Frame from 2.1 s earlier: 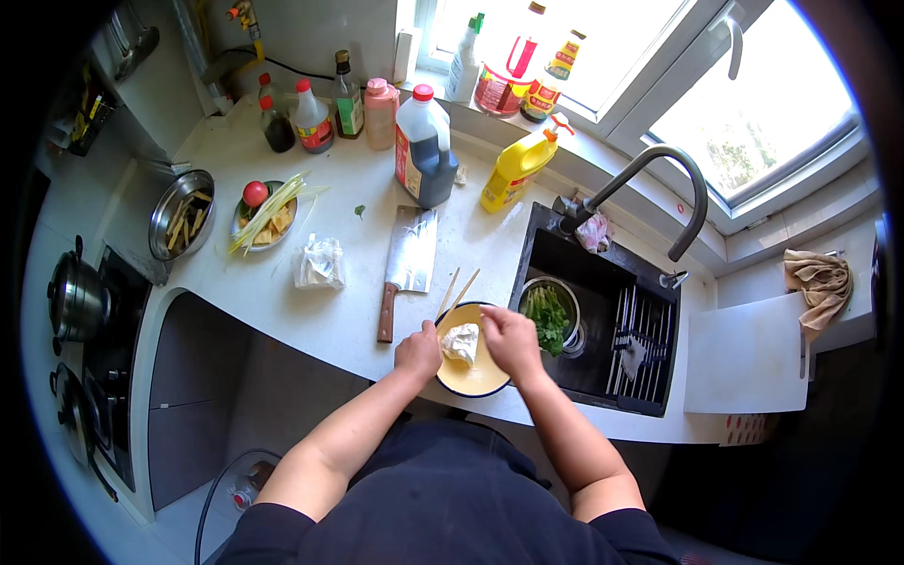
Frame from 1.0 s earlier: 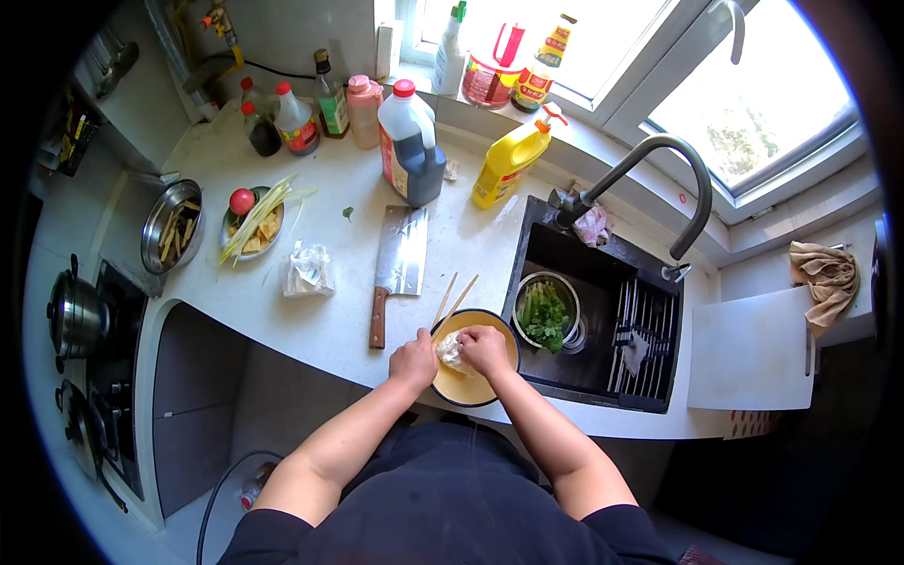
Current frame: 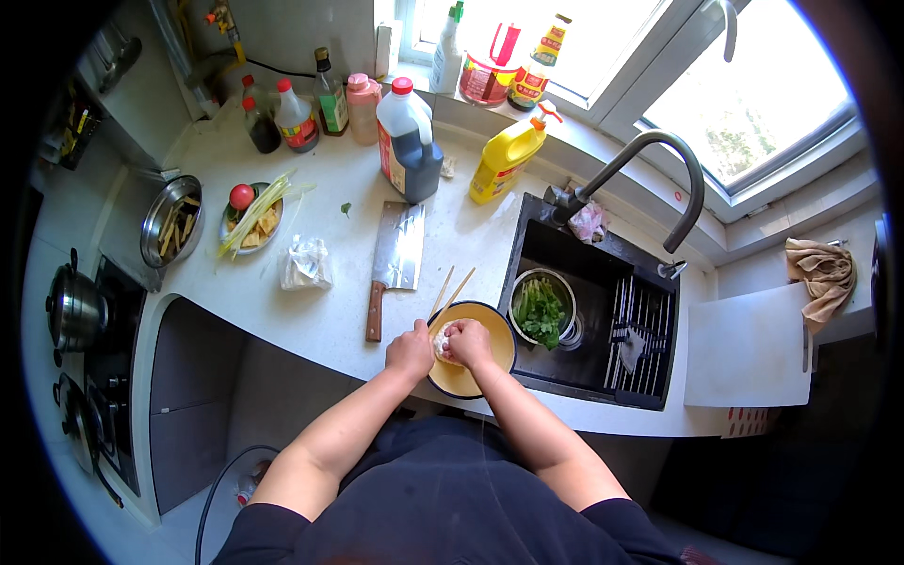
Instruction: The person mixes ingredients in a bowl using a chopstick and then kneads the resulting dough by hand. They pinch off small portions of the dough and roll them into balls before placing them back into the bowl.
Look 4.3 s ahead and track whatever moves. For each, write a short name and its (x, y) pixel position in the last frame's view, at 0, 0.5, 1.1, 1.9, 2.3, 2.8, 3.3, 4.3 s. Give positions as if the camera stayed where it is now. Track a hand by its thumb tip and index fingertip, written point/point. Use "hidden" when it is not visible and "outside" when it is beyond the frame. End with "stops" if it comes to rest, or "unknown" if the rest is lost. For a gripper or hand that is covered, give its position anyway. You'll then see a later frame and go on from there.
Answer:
right hand: (447, 334)/(445, 336) (473, 359)/(468, 359) (471, 309)/(459, 315) (466, 353)/(458, 331) (478, 325)/(475, 315) (456, 363)/(447, 348) (439, 377)/(444, 346) (445, 362)/(443, 354)

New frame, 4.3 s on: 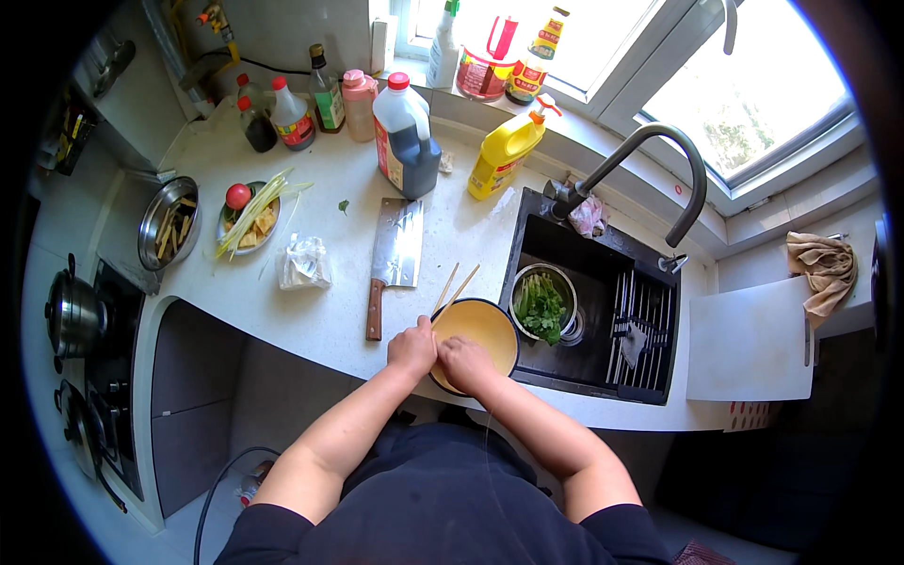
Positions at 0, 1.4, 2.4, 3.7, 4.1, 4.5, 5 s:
white dough lump: hidden (472, 366) (456, 346) (462, 360) (475, 362) (487, 364) (461, 354)
right hand: (446, 360)/(444, 352) (481, 379)/(487, 355) (452, 372)/(462, 344) (474, 340)/(467, 354) (450, 361)/(446, 340) (491, 361)/(490, 343) (476, 367)/(473, 355)

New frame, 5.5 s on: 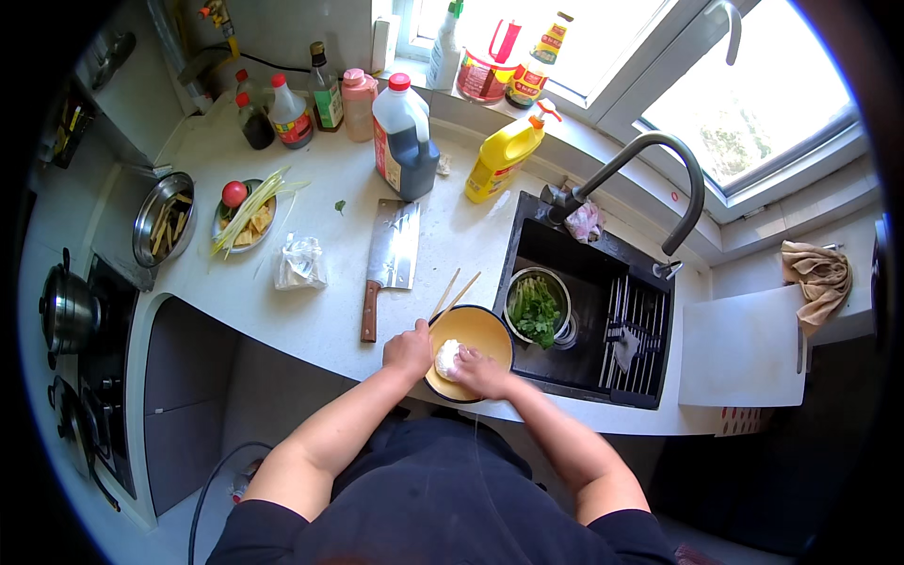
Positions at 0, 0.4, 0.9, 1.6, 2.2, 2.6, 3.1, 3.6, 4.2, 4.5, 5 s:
white dough lump: (449, 359) (452, 359) (460, 363) (459, 350) (458, 351) (461, 345) (454, 360) (451, 358) (447, 356) (446, 346) (443, 342)
right hand: (454, 370)/(462, 354) (452, 373)/(455, 348) (461, 379)/(462, 364) (449, 381)/(460, 348) (461, 350)/(465, 331) (454, 343)/(457, 325) (449, 366)/(458, 344) (440, 373)/(445, 343) (443, 356)/(447, 363) (456, 344)/(449, 345) (434, 335)/(440, 340)

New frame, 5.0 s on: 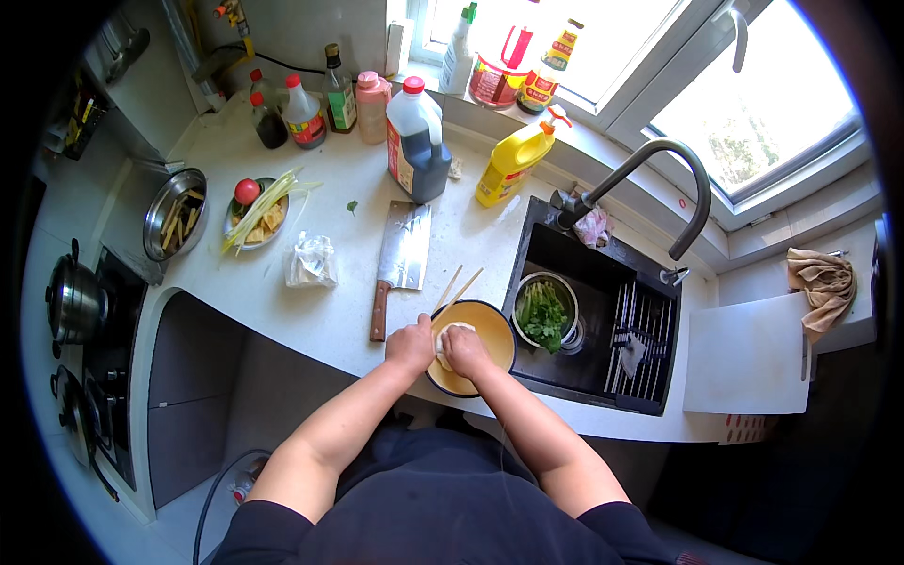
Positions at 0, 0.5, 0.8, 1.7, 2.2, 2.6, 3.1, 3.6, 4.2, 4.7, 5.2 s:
white dough lump: (452, 342) (455, 339) (456, 338) (455, 359) (457, 356) (455, 354) (458, 355) (452, 368) (456, 352) (458, 352) (467, 350)
right hand: (443, 334)/(449, 340) (444, 339)/(447, 352) (447, 342)/(446, 349) (469, 362)/(467, 355) (450, 357)/(457, 358) (456, 350)/(456, 359) (468, 335)/(465, 335) (470, 370)/(461, 360) (472, 365)/(469, 355) (474, 347)/(470, 355) (487, 339)/(476, 345)

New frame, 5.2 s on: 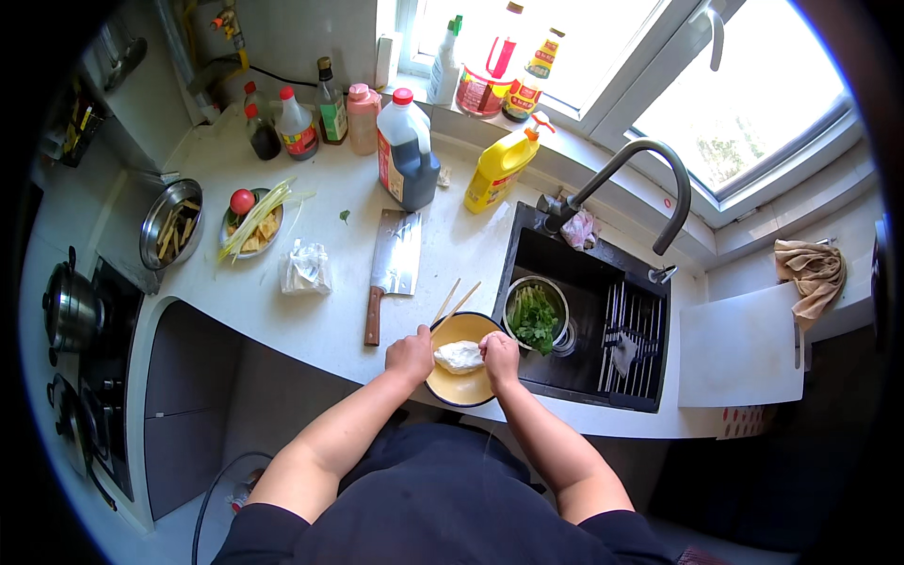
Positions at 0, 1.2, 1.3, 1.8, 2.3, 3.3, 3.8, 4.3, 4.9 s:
white dough lump: (459, 356) (444, 351) (446, 350) (448, 349) (452, 362) (449, 370) (444, 368) (446, 365) (447, 377)
right hand: (478, 345)/(468, 351) (463, 346)/(464, 348) (454, 353)/(454, 356) (471, 345)/(466, 346) (469, 377)/(453, 362) (463, 366)/(464, 371) (456, 362)/(452, 370) (466, 353)/(461, 350) (464, 388)/(465, 369)

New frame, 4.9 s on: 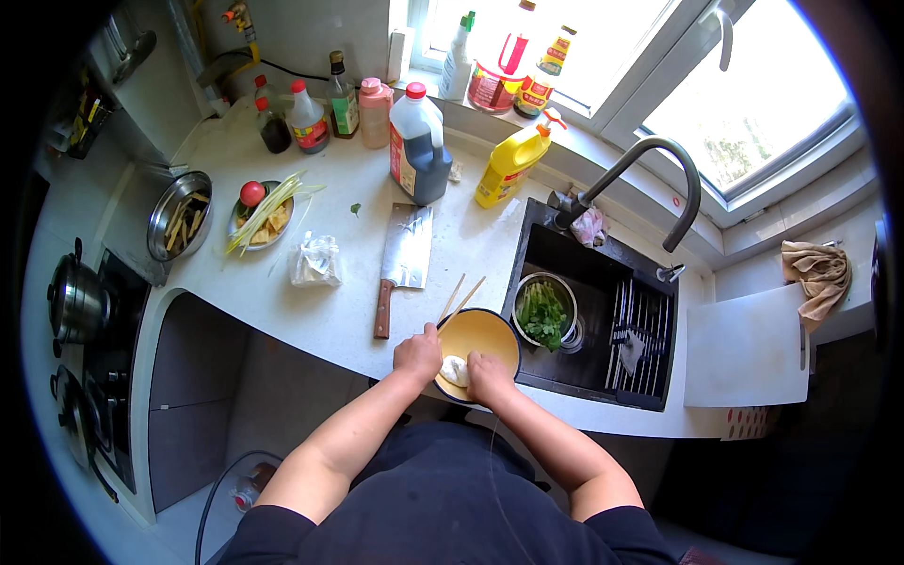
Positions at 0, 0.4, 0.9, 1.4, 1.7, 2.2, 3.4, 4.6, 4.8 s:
white dough lump: (455, 370) (455, 352) (453, 362) (456, 355) (453, 354) (454, 353) (449, 362) (463, 349) (460, 356)
right hand: (472, 381)/(473, 363) (471, 346)/(470, 330) (454, 385)/(452, 360) (472, 346)/(465, 340) (452, 356)/(456, 363) (465, 347)/(461, 354) (454, 374)/(454, 364) (482, 344)/(476, 348) (462, 336)/(459, 338)

